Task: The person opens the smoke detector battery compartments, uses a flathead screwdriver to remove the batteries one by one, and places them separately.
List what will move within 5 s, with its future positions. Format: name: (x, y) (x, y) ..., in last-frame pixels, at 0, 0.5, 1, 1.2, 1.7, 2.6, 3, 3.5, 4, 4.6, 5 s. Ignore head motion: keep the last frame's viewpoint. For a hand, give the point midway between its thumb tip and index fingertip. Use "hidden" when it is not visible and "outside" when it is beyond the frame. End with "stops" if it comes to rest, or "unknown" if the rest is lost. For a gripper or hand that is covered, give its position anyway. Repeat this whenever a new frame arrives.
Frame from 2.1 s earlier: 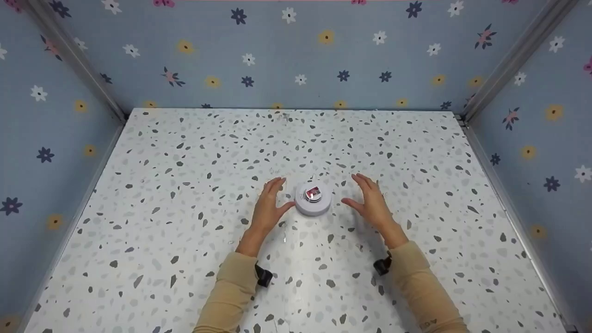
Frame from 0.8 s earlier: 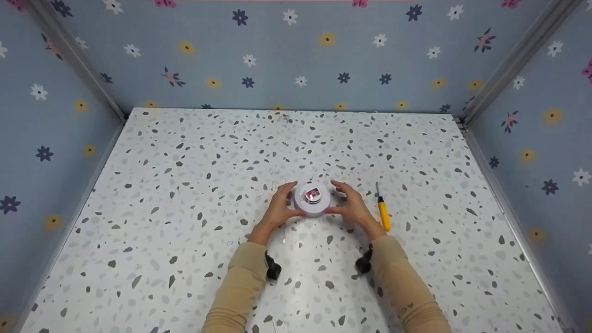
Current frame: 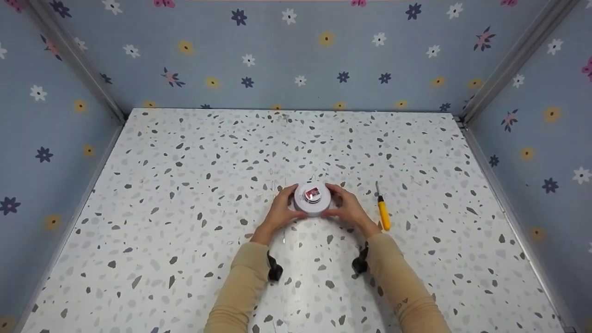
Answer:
right hand: (316, 194) (317, 195) (322, 195) (324, 196) (325, 197) (325, 193) stops

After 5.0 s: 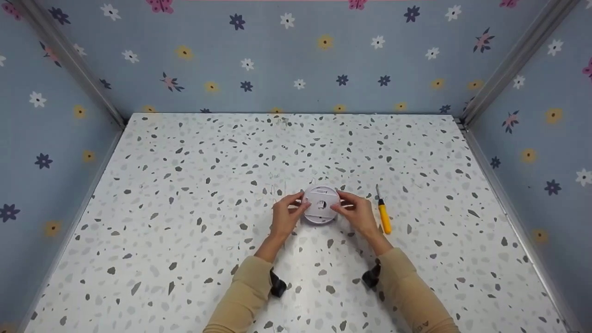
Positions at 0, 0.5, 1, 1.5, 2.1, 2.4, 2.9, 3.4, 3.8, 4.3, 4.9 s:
left hand: (301, 193) (301, 202) (303, 205) (304, 207) (305, 206) (302, 202) stops

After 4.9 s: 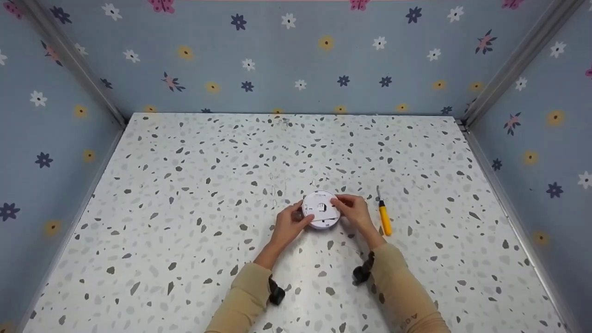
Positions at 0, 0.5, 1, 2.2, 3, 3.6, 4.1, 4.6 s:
white plastic mounting plate: (321, 208) (321, 206) (321, 207) (320, 207) (320, 206) (320, 205) (322, 203) (335, 192)
right hand: (326, 194) (327, 193) (323, 196) (314, 201) (314, 201) (314, 201) (317, 200) (330, 189)

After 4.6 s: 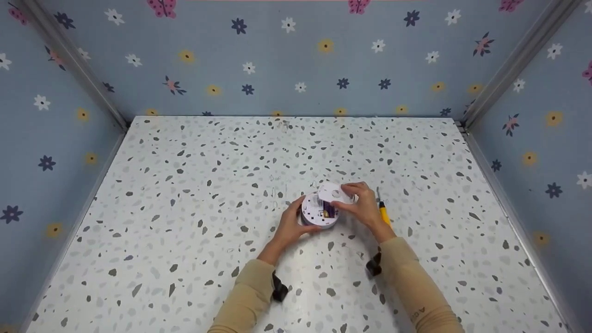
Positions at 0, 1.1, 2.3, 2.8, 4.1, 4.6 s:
white plastic mounting plate: (335, 193) (348, 190) stops
right hand: (330, 190) (343, 184) (348, 185) (355, 193) (379, 210) (382, 216)

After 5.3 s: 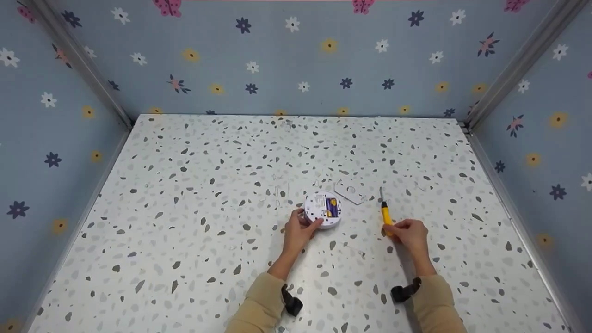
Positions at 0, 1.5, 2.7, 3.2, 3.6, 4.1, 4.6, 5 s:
yellow-handled flathead screwdriver: (387, 215) (386, 209) (380, 208) (377, 210) (373, 208) (368, 205) (363, 203) (360, 202)
left hand: (306, 209) (303, 202) (304, 193) stops
right hand: (382, 223) (387, 214) (392, 205) (390, 203) (384, 200) (374, 193) (365, 191) (362, 189)

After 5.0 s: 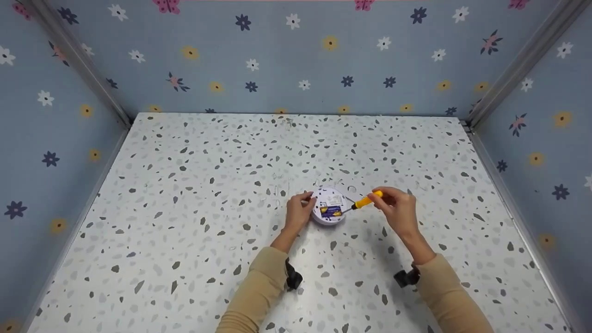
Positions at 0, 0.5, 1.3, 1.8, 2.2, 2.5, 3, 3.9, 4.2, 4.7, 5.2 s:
yellow-handled flathead screwdriver: (362, 203) (366, 203) (372, 206) (373, 210) stops
left hand: (308, 191) (307, 191) (306, 192) (305, 193) (303, 193) (303, 195) (302, 202) (302, 204) (303, 193) (310, 181) (316, 180)
right hand: (364, 189) (371, 189) (382, 193) (384, 199) (388, 201) stops

